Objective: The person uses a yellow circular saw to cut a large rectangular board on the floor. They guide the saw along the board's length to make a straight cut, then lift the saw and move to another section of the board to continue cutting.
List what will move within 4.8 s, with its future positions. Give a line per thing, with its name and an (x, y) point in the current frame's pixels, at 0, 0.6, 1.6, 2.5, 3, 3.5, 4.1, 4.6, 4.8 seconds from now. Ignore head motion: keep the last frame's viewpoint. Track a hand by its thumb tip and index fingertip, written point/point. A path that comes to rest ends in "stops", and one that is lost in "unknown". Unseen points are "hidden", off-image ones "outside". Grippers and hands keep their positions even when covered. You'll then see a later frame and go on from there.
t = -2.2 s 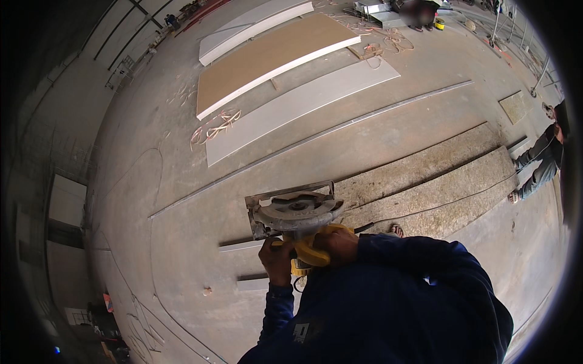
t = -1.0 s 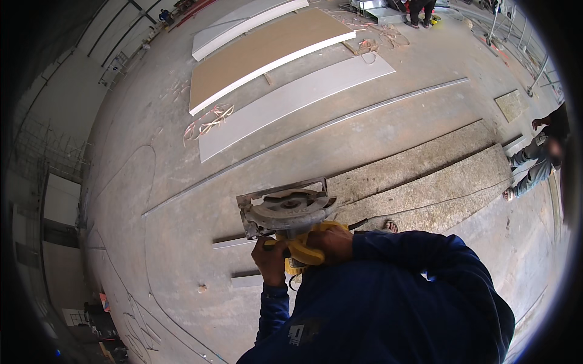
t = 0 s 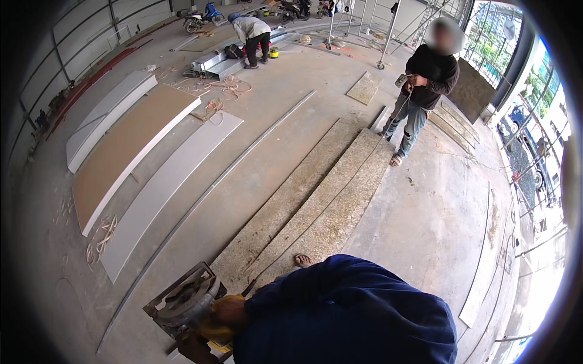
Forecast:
yellow circular saw: (193, 308) (191, 304) (187, 302) (187, 284) (185, 259) (168, 243) (206, 242) (236, 259) (238, 261)
left hand: (192, 331)/(190, 331) (188, 328)/(186, 328) (185, 326)/(181, 325) (208, 330)/(193, 327) (202, 311)/(196, 314) (173, 289)/(167, 290) (208, 280)/(203, 281) (239, 287)/(233, 290) (245, 288)/(240, 293)
right hand: (226, 331)/(215, 325) (219, 325)/(211, 320) (216, 330)/(208, 323) (234, 317)/(217, 311) (236, 291)/(221, 289) (235, 284)/(216, 280) (262, 287)/(244, 278) (288, 292)/(269, 285) (295, 291)/(274, 284)

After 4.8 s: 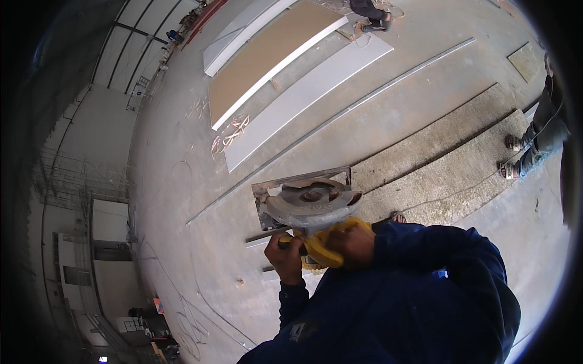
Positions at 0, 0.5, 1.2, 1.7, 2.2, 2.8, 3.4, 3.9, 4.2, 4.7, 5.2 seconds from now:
yellow circular saw: (308, 212) (309, 213) (314, 208) (310, 204) (312, 223) (311, 225) (308, 227) (310, 218) (332, 211) (356, 208) (364, 203)
left hand: (299, 237)/(293, 239) (298, 242)/(294, 239) (292, 231)/(293, 226) (278, 231)/(278, 228) (290, 241)/(288, 244) (315, 237)/(306, 237) (316, 239)/(304, 238) (311, 234)/(304, 229) (327, 224)/(324, 222) (351, 217)/(351, 219) (355, 214)/(354, 217)
right hand: (339, 260)/(327, 245) (341, 264)/(328, 246) (327, 255)/(321, 240) (312, 252)/(305, 239) (325, 265)/(322, 248) (347, 266)/(337, 246) (349, 258)/(342, 244) (338, 256)/(331, 240) (349, 239)/(344, 231) (364, 225)/(362, 222) (369, 220)/(367, 216)

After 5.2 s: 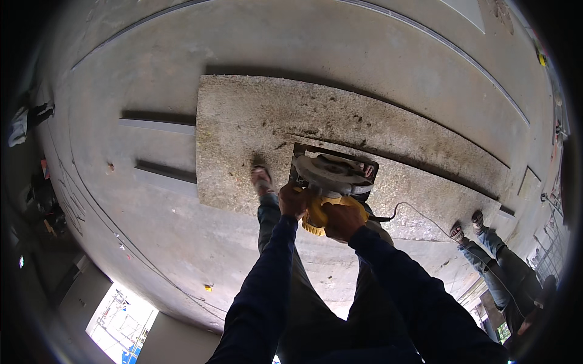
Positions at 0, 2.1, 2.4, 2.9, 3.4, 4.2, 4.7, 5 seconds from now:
yellow circular saw: (332, 184) (310, 176) (320, 178) (322, 189) (190, 104) (146, 170) (139, 183) (155, 147)
left hand: (308, 189)/(303, 189) (138, 188)/(136, 188) (156, 113)/(159, 112) (305, 160)/(308, 118) (200, 72)/(210, 56) (146, 160)/(155, 146) (138, 181)/(145, 171) (150, 145)/(159, 136)
right hand: (328, 221)/(327, 212) (299, 223)/(310, 215) (278, 227)/(304, 210) (219, 212)/(272, 199) (127, 132)/(155, 118) (114, 171)/(128, 172) (115, 173)/(122, 176) (126, 133)/(132, 138)

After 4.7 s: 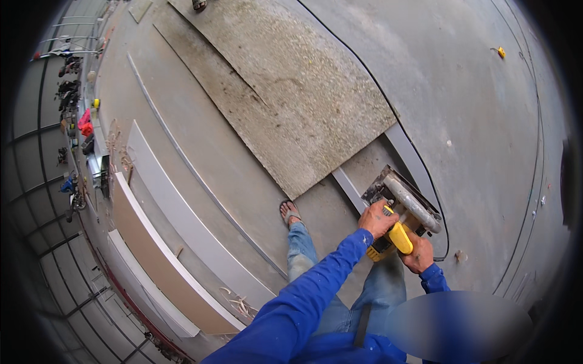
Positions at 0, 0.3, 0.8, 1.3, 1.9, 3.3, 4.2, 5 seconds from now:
yellow circular saw: (401, 211) (359, 212) (323, 211) (286, 227) (244, 261) (338, 206) (325, 204) (321, 203)
black power cord: (387, 100) (387, 100) (387, 100) (387, 100) (327, 156) (377, 180) stops
left hand: (396, 213)/(384, 210) (357, 218)/(348, 213) (315, 216)/(307, 215) (279, 239)/(269, 240) (226, 279)/(220, 280) (331, 211)/(322, 209) (311, 202)/(305, 199) (304, 198)/(300, 197)
right hand: (401, 250)/(402, 239) (358, 252)/(362, 243) (320, 248)/(319, 236) (298, 275)/(297, 254) (332, 173)/(329, 180) (334, 238)/(335, 226) (309, 229)/(315, 222) (305, 228)/(309, 222)

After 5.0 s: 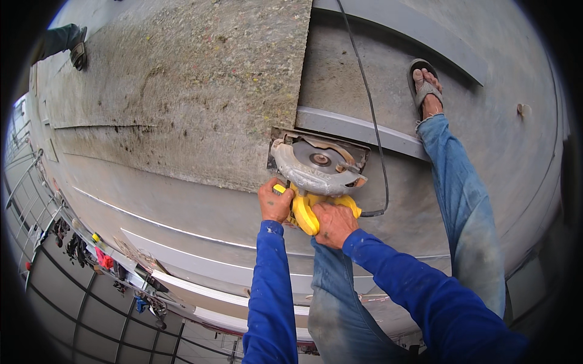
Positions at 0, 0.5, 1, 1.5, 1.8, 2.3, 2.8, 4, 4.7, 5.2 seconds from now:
yellow circular saw: (316, 177) (314, 174) (314, 175) (312, 174) (312, 176) (311, 175) (307, 173) (298, 171) (291, 170) (286, 169)
left hand: (289, 190)/(283, 191) (289, 193)/(284, 194) (287, 192)/(282, 192) (286, 193)/(280, 192) (286, 193)/(281, 194) (283, 193)/(278, 194) (281, 192)/(275, 194) (270, 190)/(266, 191) (263, 187)/(259, 189) (259, 187)/(256, 190)
right hand: (319, 229)/(319, 217) (318, 232)/(318, 218) (315, 233)/(314, 217) (317, 234)/(316, 220) (317, 233)/(316, 219) (315, 231)/(314, 219) (311, 229)/(311, 219) (303, 229)/(301, 217) (296, 227)/(294, 216) (290, 227)/(288, 216)

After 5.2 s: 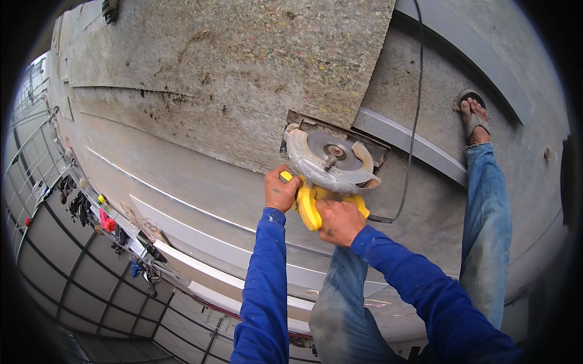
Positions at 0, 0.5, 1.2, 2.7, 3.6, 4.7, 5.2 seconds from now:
yellow circular saw: (329, 166) (325, 163) (319, 161) (305, 154) (297, 155) (288, 151) (279, 149)
left hand: (297, 179)/(292, 181) (292, 177)/(287, 178) (286, 175)/(282, 177) (274, 163)/(270, 164) (271, 163)/(264, 165) (258, 159)/(255, 161) (249, 156)/(247, 157)
right hand: (324, 225)/(323, 213) (319, 223)/(319, 210) (314, 222)/(314, 209) (299, 211)/(299, 198) (296, 212)/(297, 201) (284, 209)/(286, 197) (274, 206)/(275, 194)

